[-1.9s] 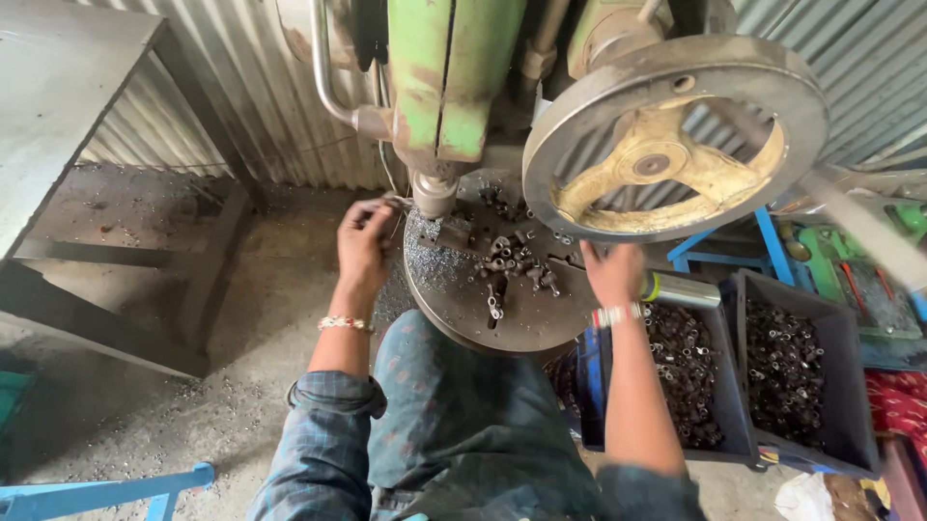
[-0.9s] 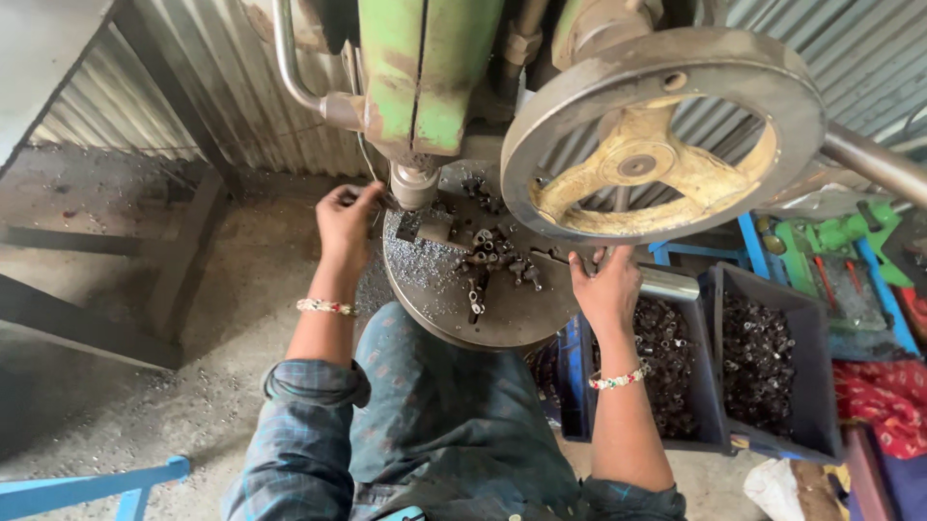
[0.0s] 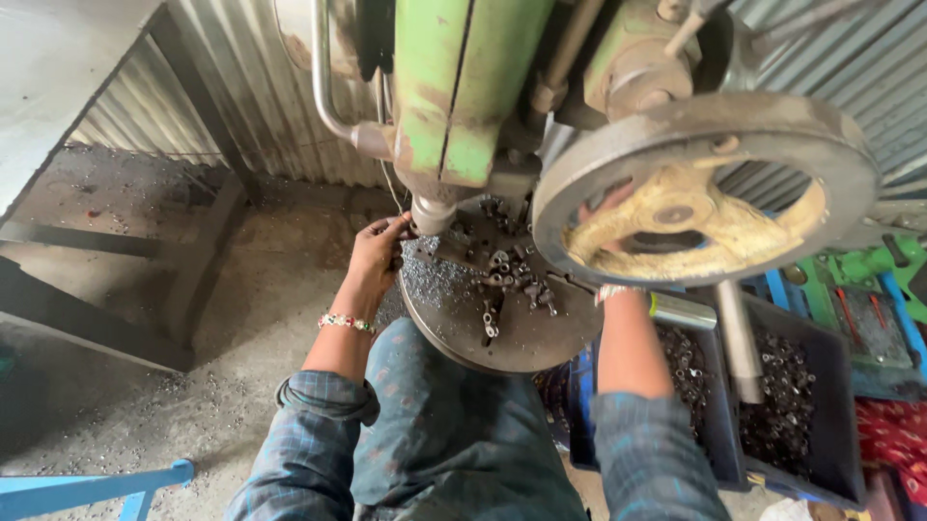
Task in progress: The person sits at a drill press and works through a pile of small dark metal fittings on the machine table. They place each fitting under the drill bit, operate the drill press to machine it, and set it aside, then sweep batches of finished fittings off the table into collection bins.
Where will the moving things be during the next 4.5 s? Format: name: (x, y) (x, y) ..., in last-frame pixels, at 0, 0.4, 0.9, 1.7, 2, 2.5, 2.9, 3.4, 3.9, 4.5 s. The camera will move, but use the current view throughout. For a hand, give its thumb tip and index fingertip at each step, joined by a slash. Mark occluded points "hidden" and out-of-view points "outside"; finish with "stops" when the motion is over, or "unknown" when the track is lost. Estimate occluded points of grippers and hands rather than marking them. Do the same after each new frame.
steel drill press feed lever: (616, 188) (611, 229) (626, 245) (624, 248) (624, 248) (622, 246) (620, 253) (609, 210) (620, 252) (625, 255)
small dark metal fitting: (410, 224) (373, 216) (441, 315) hidden hidden hidden hidden hidden hidden hidden
small dark metal fitting: hidden hidden hidden (359, 252) (377, 235) (398, 236) (396, 228) (397, 224) (342, 220) (389, 236)
left hand: (408, 213)/(409, 225) (353, 208)/(360, 220) (467, 323)/(452, 313) (381, 256)/(376, 246) (398, 233)/(389, 228) (394, 233)/(399, 237) (404, 236)/(402, 229) (401, 229)/(402, 227) (344, 216)/(347, 215) (385, 218)/(373, 239)
right hand: (580, 196)/(618, 174) (571, 237)/(607, 216) (583, 277)/(617, 271) (581, 277)/(616, 267) (579, 279)/(616, 264) (581, 271)/(609, 265) (579, 276)/(592, 267) (582, 207)/(618, 190) (573, 283)/(611, 274) (574, 300)/(615, 284)

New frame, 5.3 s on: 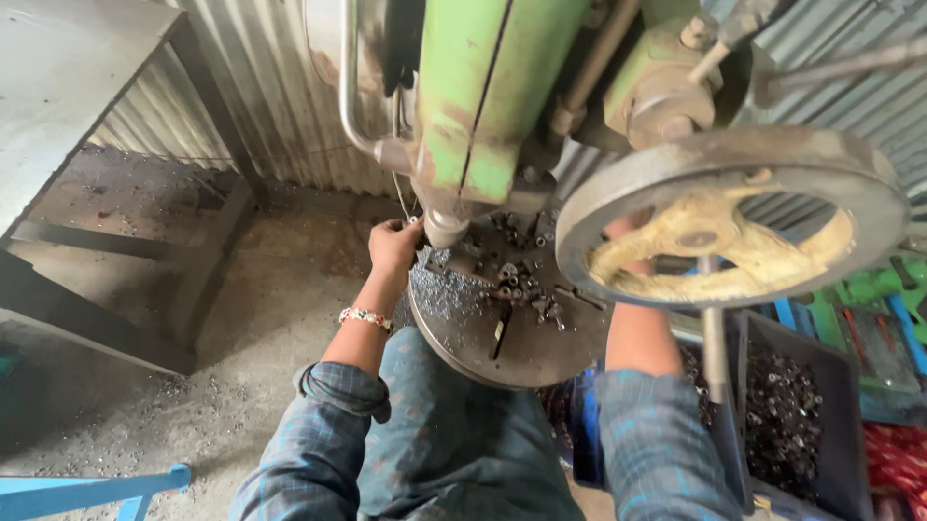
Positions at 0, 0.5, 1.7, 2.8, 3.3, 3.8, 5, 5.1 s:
steel drill press feed lever: (634, 200) (652, 274) (648, 284) (655, 272) (631, 191) (647, 249) (635, 198) (631, 204)
small dark metal fitting: (417, 223) (280, 221) hidden hidden hidden hidden hidden hidden
small dark metal fitting: hidden hidden hidden (407, 230) (418, 230) (382, 225) (416, 238) (418, 238)
left hand: (423, 214)/(417, 231) (257, 202)/(268, 205) (548, 360)/(561, 327) (410, 233)/(411, 226) (413, 229)/(419, 222) (369, 219)/(372, 222) (415, 222)/(418, 227) (410, 218)/(413, 223)
right hand: (601, 186)/(638, 171) (606, 317)/(640, 316) (611, 300)/(637, 306) (612, 298)/(640, 301) (597, 188)/(637, 174) (596, 298)/(637, 285) (597, 181)/(639, 169) (591, 202)/(631, 190)

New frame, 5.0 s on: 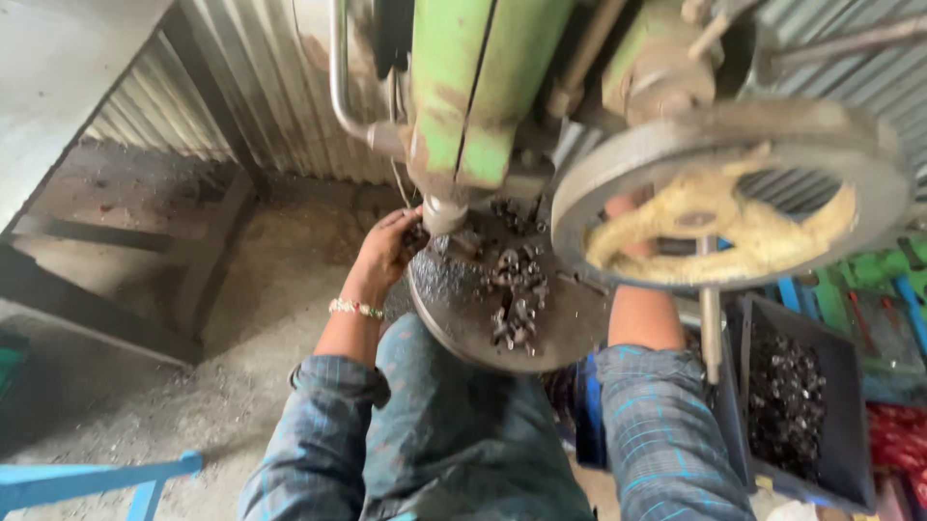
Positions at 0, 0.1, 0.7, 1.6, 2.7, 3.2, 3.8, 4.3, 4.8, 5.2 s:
steel drill press feed lever: (637, 181) (634, 187) (651, 250) (651, 240) (644, 232) (636, 172) (656, 243) (638, 193) (652, 250) (667, 272)
small dark metal fitting: (417, 226) (420, 225) (419, 283) hidden hidden hidden hidden hidden hidden hidden
small dark metal fitting: hidden hidden hidden (418, 283) (417, 224) (419, 222) (412, 224) (420, 223) (414, 233) (396, 210)
left hand: (416, 210)/(419, 214) (411, 206)/(414, 210) (414, 259)/(422, 258) (406, 280)/(412, 278) (416, 211)/(419, 217) (416, 216)/(419, 216) (408, 211)/(406, 223) (419, 214)/(417, 225) (401, 207)/(410, 218) (365, 193)/(378, 199)
right hand: (599, 164)/(641, 151) (593, 186)/(633, 173) (608, 271)/(634, 283) (612, 264)/(635, 273) (596, 238)/(642, 212) (605, 179)/(652, 157) (605, 282)/(648, 271) (597, 194)/(630, 179) (607, 274)/(640, 277) (625, 301)/(657, 313)

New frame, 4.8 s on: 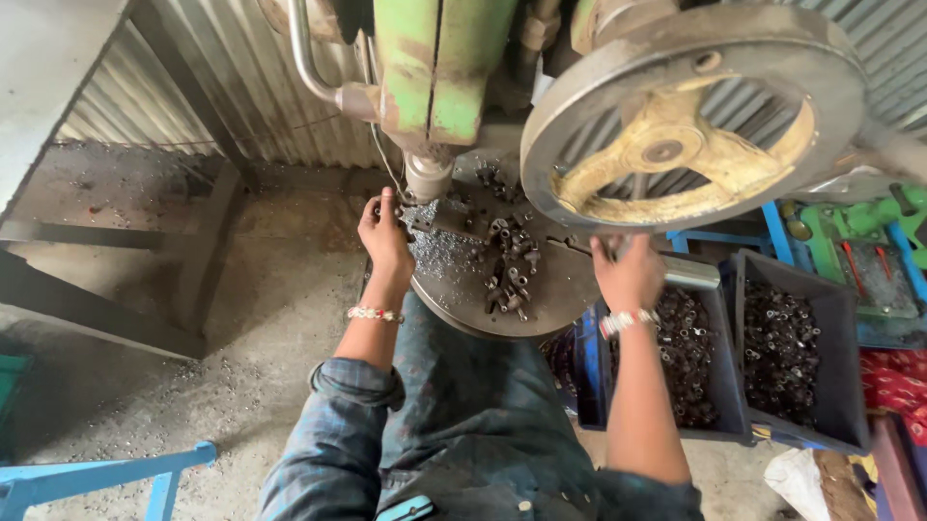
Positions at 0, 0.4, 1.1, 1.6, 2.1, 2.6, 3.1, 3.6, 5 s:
steel drill press feed lever: (634, 210) (648, 229) (641, 222) (640, 221) (644, 216) (643, 208) (619, 161) (645, 205) (624, 173)
small dark metal fitting: (398, 207) (380, 185) hidden hidden hidden hidden hidden hidden hidden
small dark metal fitting: hidden hidden hidden (464, 224) (393, 204) (409, 198) (407, 193) (371, 190) (408, 198)
left hand: (384, 182)/(393, 192) (346, 170)/(360, 175) (493, 285)/(478, 261) (480, 245)/(470, 231) (381, 199)/(388, 201) (405, 185)/(410, 192) (396, 192)/(401, 186) (360, 180)/(364, 187) (405, 186)/(402, 198)
right hand: (592, 236)/(623, 237) (609, 261)/(641, 271) (604, 249)/(638, 257) (603, 246)/(641, 249) (605, 245)/(637, 252) (605, 243)/(635, 241) (587, 135)/(621, 119) (596, 247)/(626, 228) (593, 151)/(629, 135)

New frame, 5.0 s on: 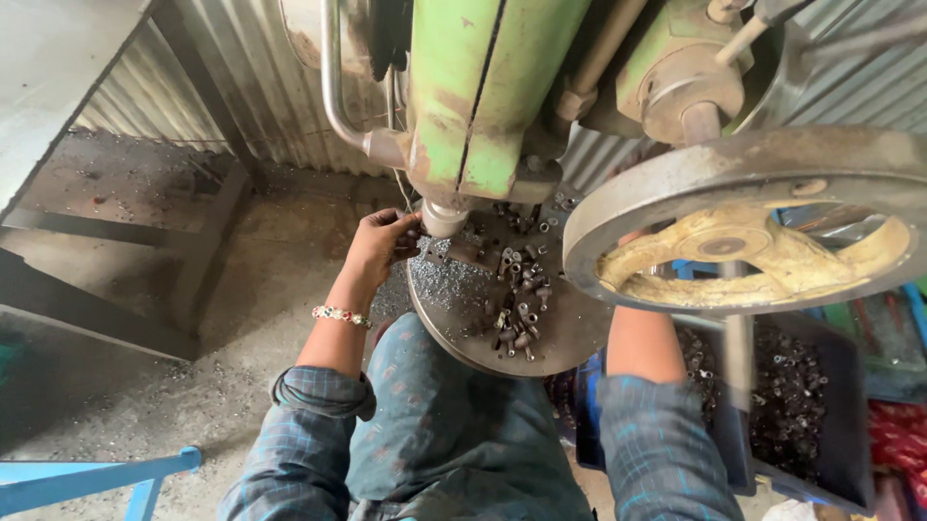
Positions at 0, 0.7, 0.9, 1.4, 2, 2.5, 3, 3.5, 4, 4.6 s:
steel drill press feed lever: (640, 214) (650, 246) (649, 241) (643, 249) (648, 235) (655, 235) (655, 238) (651, 256) (645, 199) (658, 235)
small dark metal fitting: (419, 224) (390, 259) (461, 304) hidden hidden hidden hidden hidden hidden hidden
small dark metal fitting: hidden hidden hidden hidden (413, 263) (415, 226) (416, 223) (420, 215) (415, 216) (410, 226)
left hand: (417, 212)/(413, 224) (388, 261)/(386, 259) (471, 306)/(464, 297) (509, 249)/(503, 247) (413, 272)/(407, 260) (412, 228)/(416, 220) (403, 219)/(412, 215) (418, 214)/(426, 215) (416, 217)/(420, 218) (405, 205)/(402, 222)
right hand: (610, 189)/(647, 176) (605, 277)/(664, 254) (602, 273)/(657, 256) (603, 271)/(649, 256) (607, 270)/(654, 256) (607, 267)/(648, 259) (608, 264)/(632, 265) (606, 255)/(638, 239) (617, 180)/(654, 165) (603, 275)/(650, 260)

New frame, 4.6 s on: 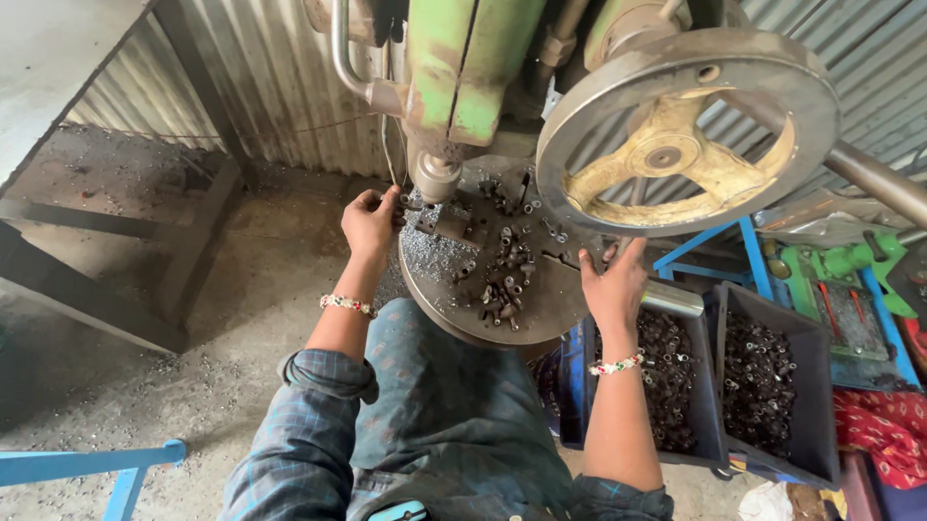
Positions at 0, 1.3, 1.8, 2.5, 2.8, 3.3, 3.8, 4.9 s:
steel drill press feed lever: (632, 214) (627, 218) (623, 215) (623, 212) (629, 210) (628, 217) (621, 191) (629, 212)
small dark metal fitting: (401, 207) (396, 258) hidden hidden hidden hidden hidden hidden
small dark metal fitting: hidden hidden hidden (392, 231) (393, 211) (408, 203) (408, 198) (407, 210)
left hand: (396, 187)/(393, 203) (410, 249)/(404, 254) (527, 282)/(540, 275) (409, 234)/(398, 221) (395, 207)/(392, 201) (409, 197)/(407, 194) (407, 197)/(411, 197) (405, 186)/(400, 201)
right hand: (581, 252)/(625, 237) (584, 251)/(621, 237) (581, 246)/(629, 230) (583, 246)/(626, 230) (584, 246)/(623, 229) (585, 246)/(617, 239) (587, 190)/(621, 179) (581, 256)/(625, 239)

